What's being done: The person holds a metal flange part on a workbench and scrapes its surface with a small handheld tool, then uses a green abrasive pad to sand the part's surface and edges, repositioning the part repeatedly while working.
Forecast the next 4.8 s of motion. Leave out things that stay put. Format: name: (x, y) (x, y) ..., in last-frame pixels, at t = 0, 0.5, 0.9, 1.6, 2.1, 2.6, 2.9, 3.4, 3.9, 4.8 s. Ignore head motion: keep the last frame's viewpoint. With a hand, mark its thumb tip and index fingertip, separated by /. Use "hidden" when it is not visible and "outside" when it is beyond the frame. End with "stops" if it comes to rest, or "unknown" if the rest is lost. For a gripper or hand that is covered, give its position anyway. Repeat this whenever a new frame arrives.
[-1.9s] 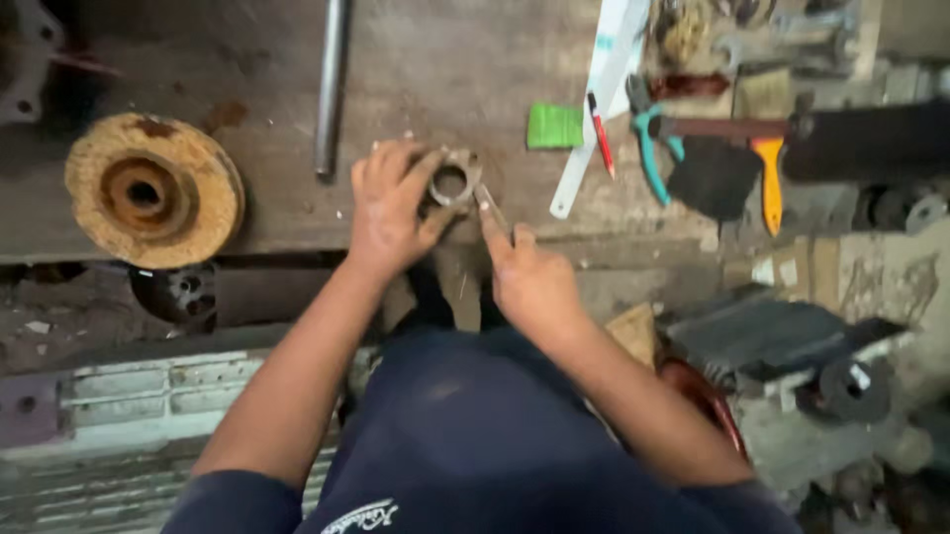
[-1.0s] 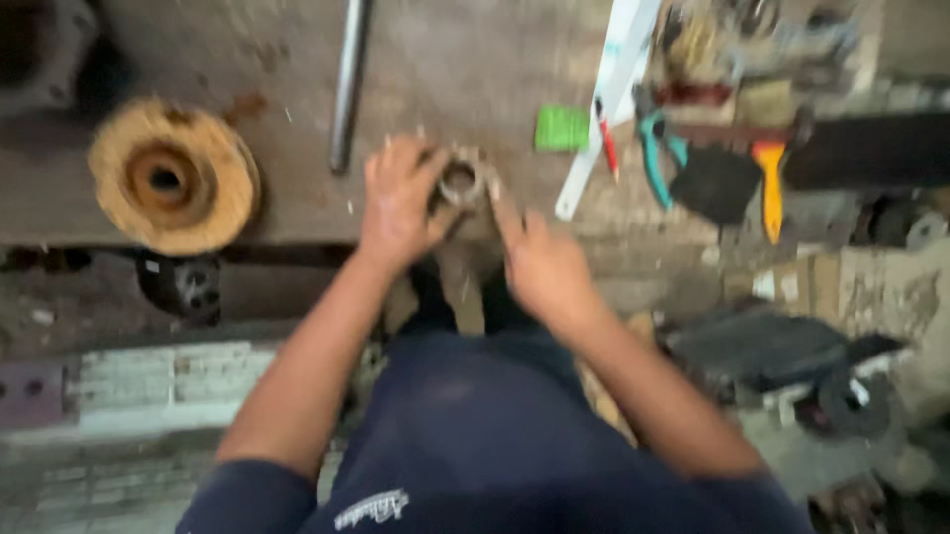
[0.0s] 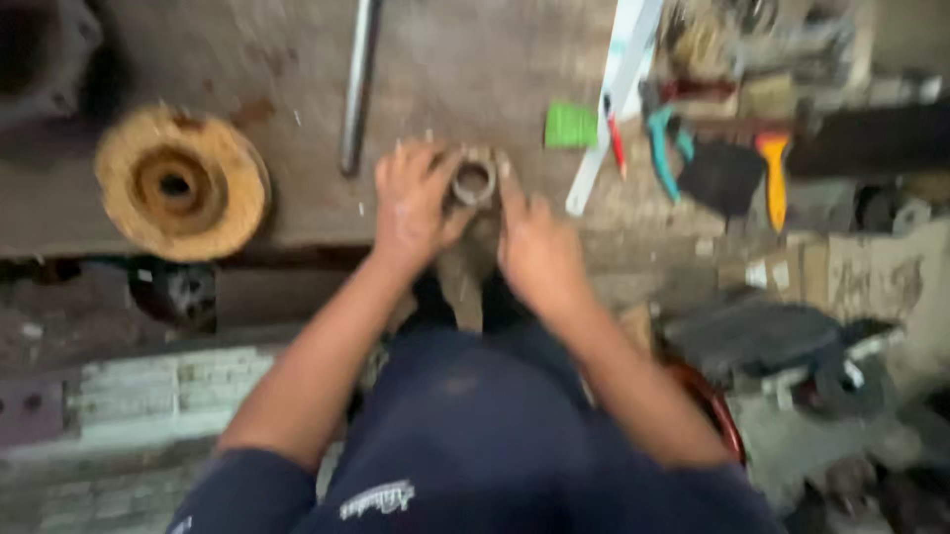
small oval metal flange: (472, 181) (470, 182) (467, 181) (466, 179) (465, 176) (467, 178) (465, 175) (461, 171) (458, 164) (461, 164)
flat metal file: (509, 200) (508, 203) (507, 197) (506, 187) (502, 185) (506, 179) (504, 191) (549, 183) (513, 216) (515, 205)
left hand: (477, 210)/(463, 153) (474, 210)/(461, 154) (474, 207)/(458, 153) (471, 210)/(456, 152) (473, 208)/(456, 148) (473, 210)/(456, 149) (470, 210)/(454, 149) (462, 205)/(456, 139) (459, 192)/(455, 135) (471, 196)/(459, 149)
right hand: (510, 236)/(507, 177) (514, 240)/(509, 180) (508, 229)/(504, 183) (504, 233)/(505, 185) (506, 233)/(504, 182) (508, 233)/(506, 176) (505, 222)/(503, 170) (537, 208)/(540, 156) (536, 256)/(517, 204) (535, 251)/(514, 194)

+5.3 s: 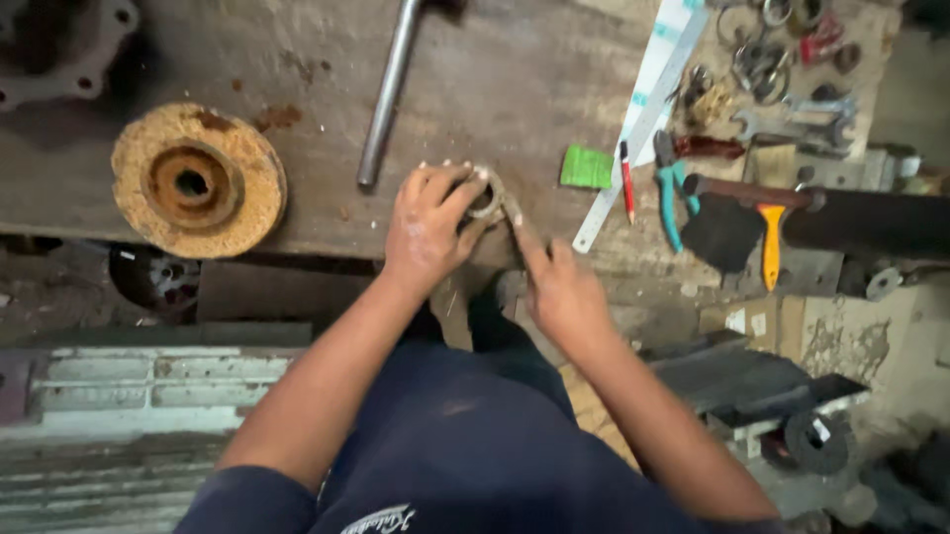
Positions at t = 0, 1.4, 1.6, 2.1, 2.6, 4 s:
right hand: (536, 281)/(522, 222) (525, 284)/(517, 223) (524, 286)/(517, 222) (523, 270)/(508, 212) (526, 262)/(520, 209) (522, 261)/(518, 218)

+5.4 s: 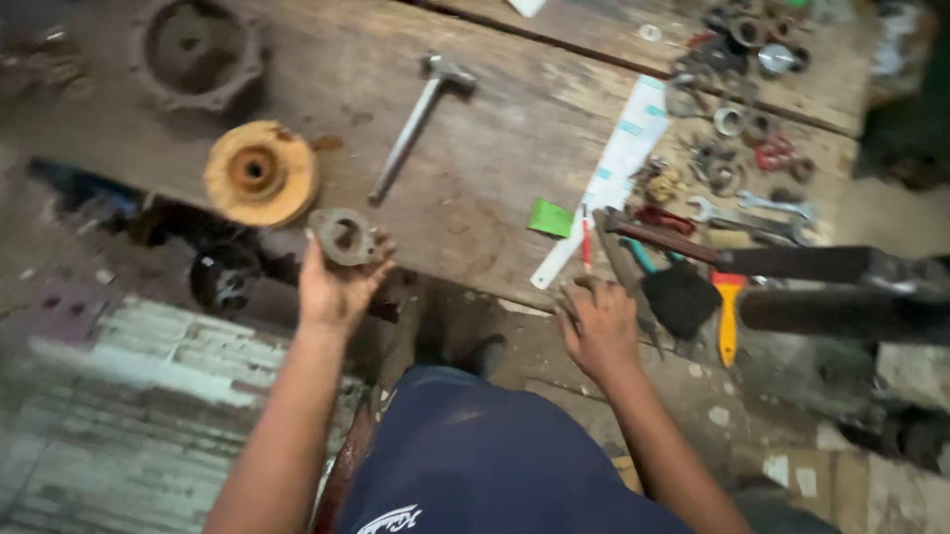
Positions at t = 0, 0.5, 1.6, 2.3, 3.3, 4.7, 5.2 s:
small oval metal flange: (346, 237) (458, 262) (311, 205) (403, 255) (493, 277) hidden (522, 244)
left hand: (309, 234)/(358, 222) (463, 284)/(451, 241) (309, 205)/(301, 188) (416, 274)/(396, 239) (490, 295)/(467, 250) outside unknown
right hand: (559, 314)/(565, 285) (544, 282)/(548, 242) (509, 273)/(525, 244) (497, 329)/(508, 298) (502, 305)/(499, 253) unknown

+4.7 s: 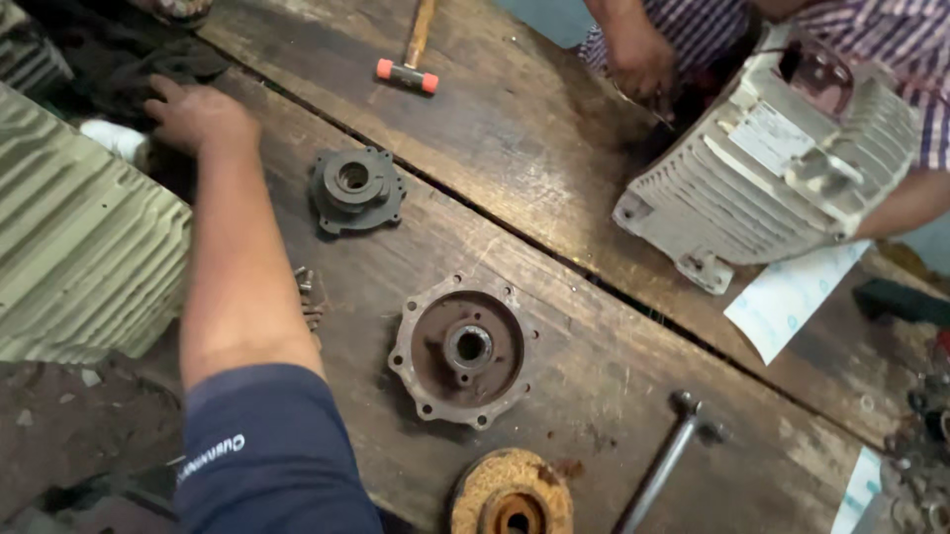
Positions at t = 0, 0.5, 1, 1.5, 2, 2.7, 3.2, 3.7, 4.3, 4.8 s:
dark grey rag: (148, 71) (316, 286) outside outside outside outside outside (571, 463) outside outside
steel ball-peen hammer: (661, 467) (661, 467) (661, 467) (661, 467) (654, 466) (628, 366) (612, 376) stops
rusty orange impeller disc: (512, 507) (512, 507) (512, 507) (512, 507) (512, 507) (512, 507) (486, 517) (453, 499) (444, 484) (445, 489)

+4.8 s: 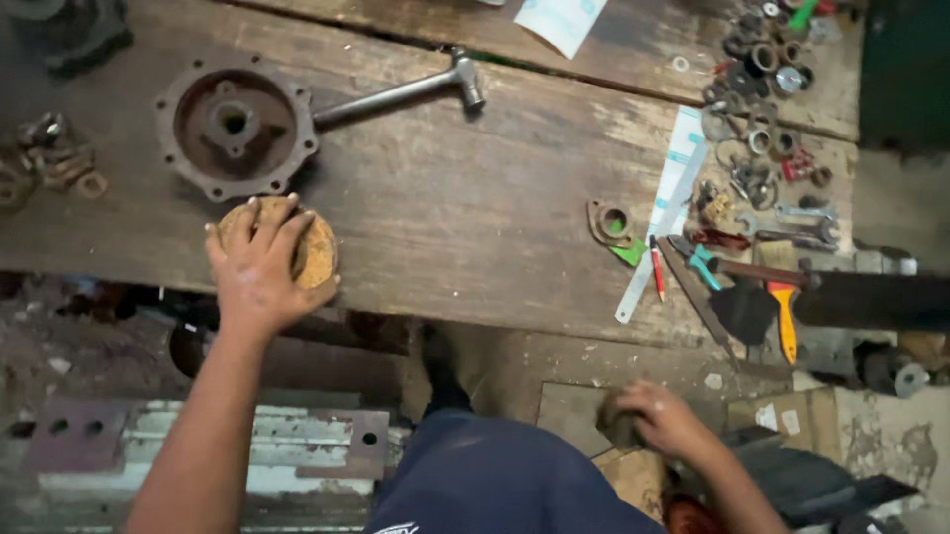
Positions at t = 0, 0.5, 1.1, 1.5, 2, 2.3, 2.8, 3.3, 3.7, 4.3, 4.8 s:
small oval metal flange: (612, 223) (612, 223) (612, 223) (612, 223) (607, 228) (523, 255) (518, 285) (520, 287) (521, 282) stops
green abrasive pad: (628, 251) (628, 251) (628, 251) (628, 251) (628, 251) (620, 246) (607, 238) (554, 273) (549, 284) (553, 280) (555, 275)
dark grey rag: (620, 418) (569, 324) (429, 313) (515, 318) (639, 409) (599, 222) (610, 153) stops
left hand: (335, 281)/(305, 217) (351, 266)/(316, 211) (319, 234)/(301, 203) (440, 254)/(431, 215) (611, 244)/(614, 210) (530, 271)/(535, 231) (514, 314)/(516, 261) (523, 310)/(518, 263) (523, 305)/(521, 258) stops
right hand: (629, 406)/(602, 388) (587, 336)/(572, 311) (435, 345)/(409, 340) (542, 351)/(524, 336) (655, 418)/(641, 395) (619, 254)/(619, 230) (606, 251)/(615, 219) (541, 295)/(547, 268) (550, 300)/(547, 271) (514, 348)/(540, 271) (511, 348)/(539, 271)

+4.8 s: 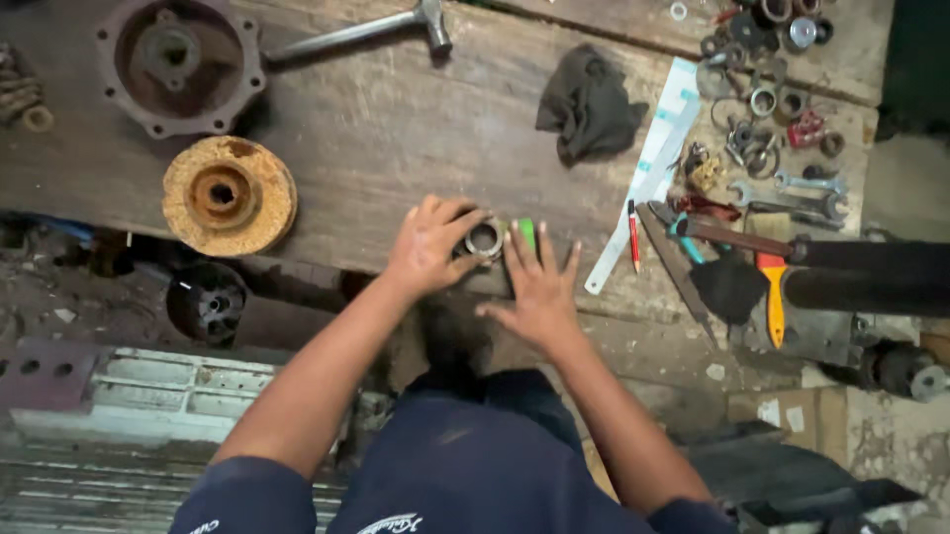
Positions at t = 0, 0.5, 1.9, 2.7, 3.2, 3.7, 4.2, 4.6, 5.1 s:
green abrasive pad: (522, 237) (524, 242) (521, 236) (521, 226) (524, 234) (522, 229) (523, 231) (522, 225) (523, 216)
right hand: (476, 313)/(508, 233) (475, 310)/(508, 231) (476, 309)/(513, 233) (478, 294)/(512, 218) (474, 300)/(513, 225) (471, 293)/(515, 221) (486, 294)/(514, 229) (476, 290)/(511, 221) (477, 289)/(513, 217)

